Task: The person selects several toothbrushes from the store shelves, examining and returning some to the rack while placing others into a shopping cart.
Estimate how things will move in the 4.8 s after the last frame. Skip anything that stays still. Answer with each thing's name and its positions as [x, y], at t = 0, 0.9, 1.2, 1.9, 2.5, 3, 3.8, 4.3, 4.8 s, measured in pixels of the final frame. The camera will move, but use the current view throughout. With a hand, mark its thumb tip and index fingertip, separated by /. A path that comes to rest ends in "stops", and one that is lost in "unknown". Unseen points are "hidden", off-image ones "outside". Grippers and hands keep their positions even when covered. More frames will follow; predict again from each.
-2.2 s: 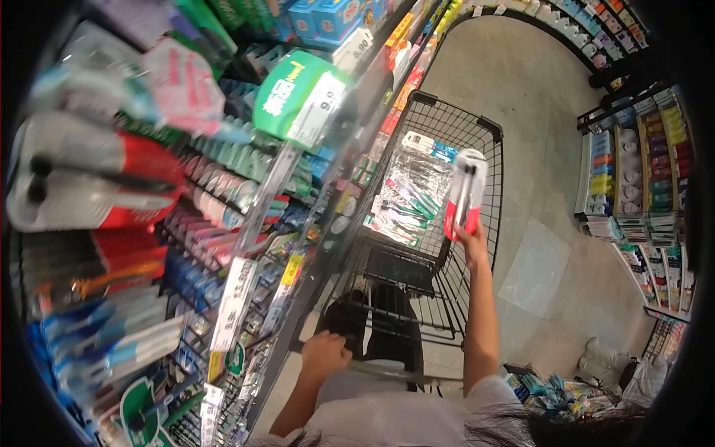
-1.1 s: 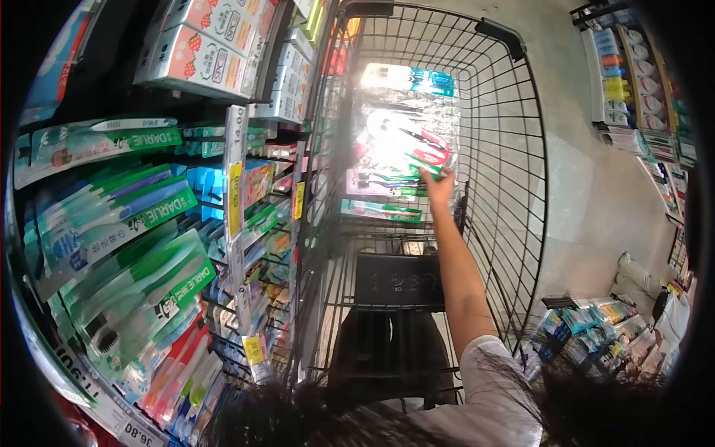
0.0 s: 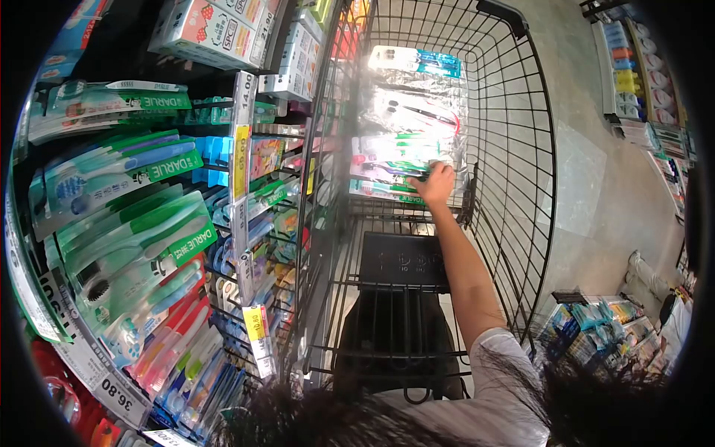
black wire shopping cart: [427, 190] [426, 188] [426, 184] [423, 185] [422, 182] [421, 181] [417, 228] [412, 317] [357, 402]
red and white twin toothbrush pack: [420, 114] [420, 114] [420, 114] [420, 114] [417, 116] [395, 134] [398, 156] stops
green and white Darlie toothbrush pack with pink top: [400, 149] [396, 149] [396, 149] [394, 150] [397, 172] stops
green and purple Darlie toothbrush pack: [391, 171] [385, 172] [385, 180] [395, 195] stops
left hand: [328, 379]/[321, 381] [327, 381]/[321, 382] [327, 380]/[321, 382] [329, 380]/[322, 380] [332, 382]/[327, 383] [332, 382]/[327, 382] [346, 413]/[337, 408] [347, 423]/[335, 410] [344, 420]/[333, 407]
right hand: [412, 180]/[436, 166] [404, 173]/[404, 166] [403, 183]/[400, 176] [407, 153]/[405, 145] [403, 158]/[403, 143] [412, 143]/[409, 132] [432, 266]/[437, 257] [413, 312]/[419, 296] unknown

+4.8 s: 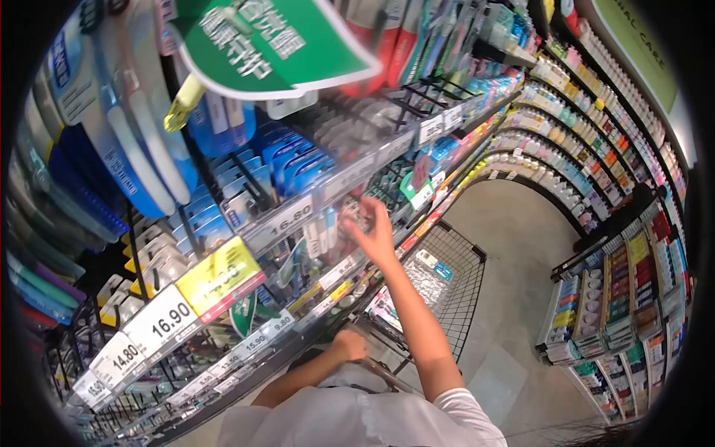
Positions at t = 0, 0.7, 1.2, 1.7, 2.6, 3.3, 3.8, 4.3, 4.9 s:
black wire shopping cart: [416, 299] [416, 303] [420, 302] [427, 296] [429, 297] [419, 331] [427, 358] [419, 366] [399, 352]
red pack with orange toothbrush: [353, 215] [370, 223] [448, 320] [436, 294] [373, 331] stops
left hand: [367, 350]/[356, 348] [367, 351]/[357, 348] [367, 353]/[355, 354] [369, 355]/[356, 359] [367, 357]/[357, 359] [366, 369]/[356, 365] [369, 397]/[357, 393] [355, 422]/[335, 423] [334, 424]/[324, 424]
right hand: [347, 223]/[364, 201] [369, 250]/[367, 237] [437, 339]/[438, 338] [431, 319]/[440, 315] [397, 331]/[400, 332] [405, 357]/[404, 356] [414, 386]/[410, 392] [398, 409]/[399, 411] [377, 410]/[381, 411]

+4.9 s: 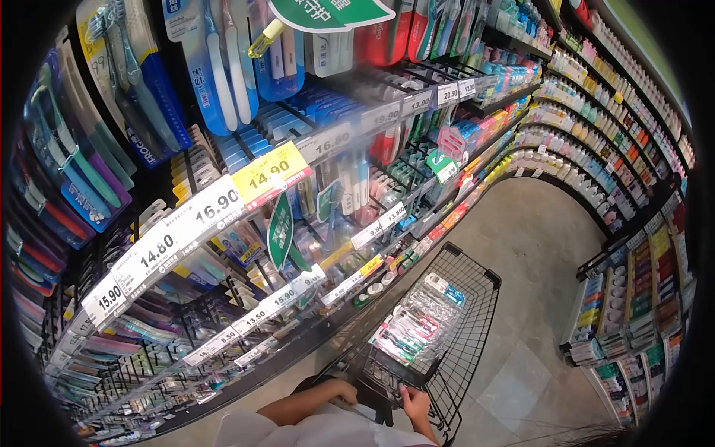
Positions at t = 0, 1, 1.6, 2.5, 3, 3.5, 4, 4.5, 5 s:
black wire shopping cart: [427, 330] [414, 320] [414, 323] [407, 329] [406, 327] [402, 327] [410, 324] [413, 320] [416, 318]
right hand: [401, 389]/[405, 393] [391, 382]/[394, 386] [387, 382]/[390, 385] [383, 383]/[394, 382] [396, 345]/[410, 342] [344, 210]/[371, 181] [343, 217]/[360, 198] [345, 216]/[365, 193] [347, 217]/[370, 193]

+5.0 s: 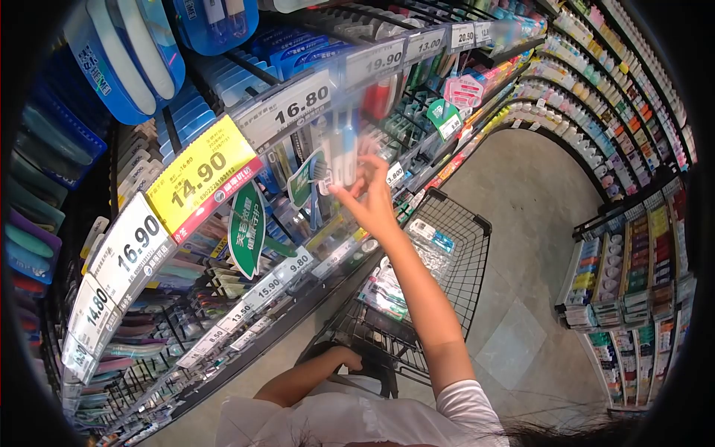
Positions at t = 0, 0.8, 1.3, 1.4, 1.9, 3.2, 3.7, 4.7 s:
black wire shopping cart: [416, 286] [415, 291] [412, 292] [411, 287] [419, 286] [416, 281] [399, 309] [393, 306]
blue and white twin toothbrush pack: [340, 143] [373, 150] [442, 237] [463, 254] [424, 260] [410, 264] stops
blue pack with yellowish toothbrush: hidden hidden hidden hidden [261, 153] [261, 153] [275, 171] [305, 208]
left hand: [359, 370]/[349, 370] [360, 371]/[352, 370] [359, 372]/[353, 368] [355, 374]/[350, 371] [352, 386]/[346, 385] [350, 380]/[344, 377] [339, 376]/[332, 369] [337, 355]/[333, 348]
right hand: [335, 190]/[362, 158] [388, 213]/[379, 180] [444, 282]/[448, 263] [459, 293]/[466, 283] [439, 274]/[439, 274] [419, 300]/[426, 293] [376, 251]/[381, 240] [284, 207]/[296, 189]

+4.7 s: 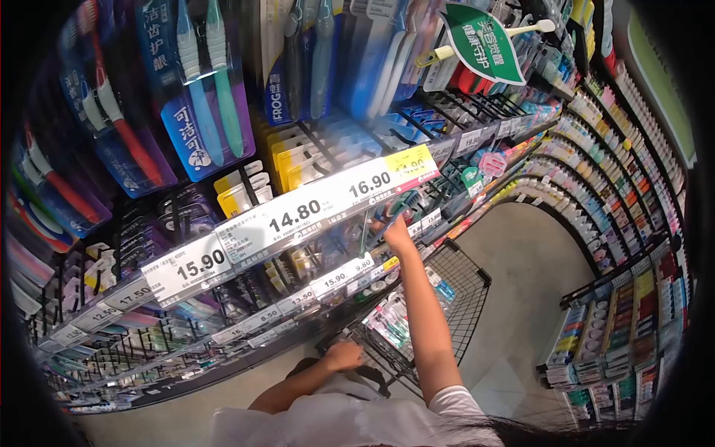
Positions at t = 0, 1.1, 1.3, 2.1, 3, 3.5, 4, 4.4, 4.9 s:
black wire shopping cart: [416, 320] [415, 324] [418, 325] [412, 330] [412, 330] [416, 327] [401, 375] [372, 410] [304, 439]
blue pack with yellowish toothbrush: [382, 221] [443, 343] [432, 344] [441, 326] [431, 297] [398, 305] stops
left hand: [361, 358]/[356, 353] [354, 378]/[351, 373] [353, 385]/[349, 382] [327, 386]/[322, 382] [329, 385]/[321, 383] [325, 389]/[320, 384] [341, 409]/[331, 405] [314, 444]/[306, 438] outside
right hand: [367, 217]/[374, 207] [423, 361]/[430, 353] [411, 363]/[418, 353] [433, 347]/[437, 344] [441, 307]/[445, 306] [396, 346]/[404, 342] [376, 431]/[383, 432] outside outside

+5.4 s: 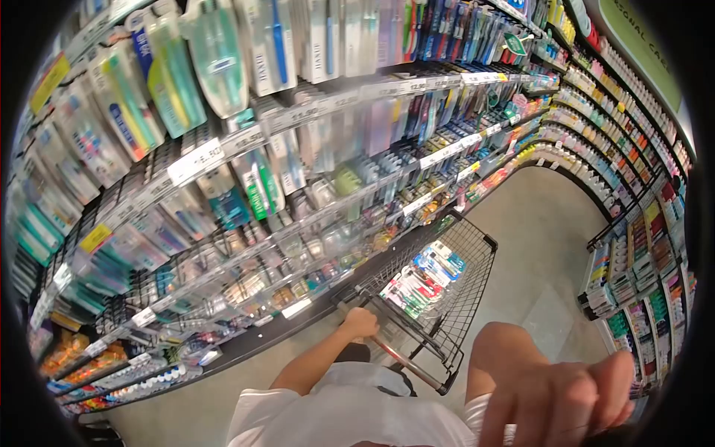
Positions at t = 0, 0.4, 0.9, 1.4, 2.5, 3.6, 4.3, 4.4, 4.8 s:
black wire shopping cart: [430, 291] [409, 309] [383, 310] [376, 315] [374, 314] [399, 296] [436, 263] [438, 262] [434, 274]
left hand: [377, 327]/[367, 326] [359, 348]/[348, 348] [339, 358]/[330, 355] [326, 358]/[317, 355] [321, 360]/[312, 357] [330, 352]/[327, 347] [372, 314]/[366, 309] stops

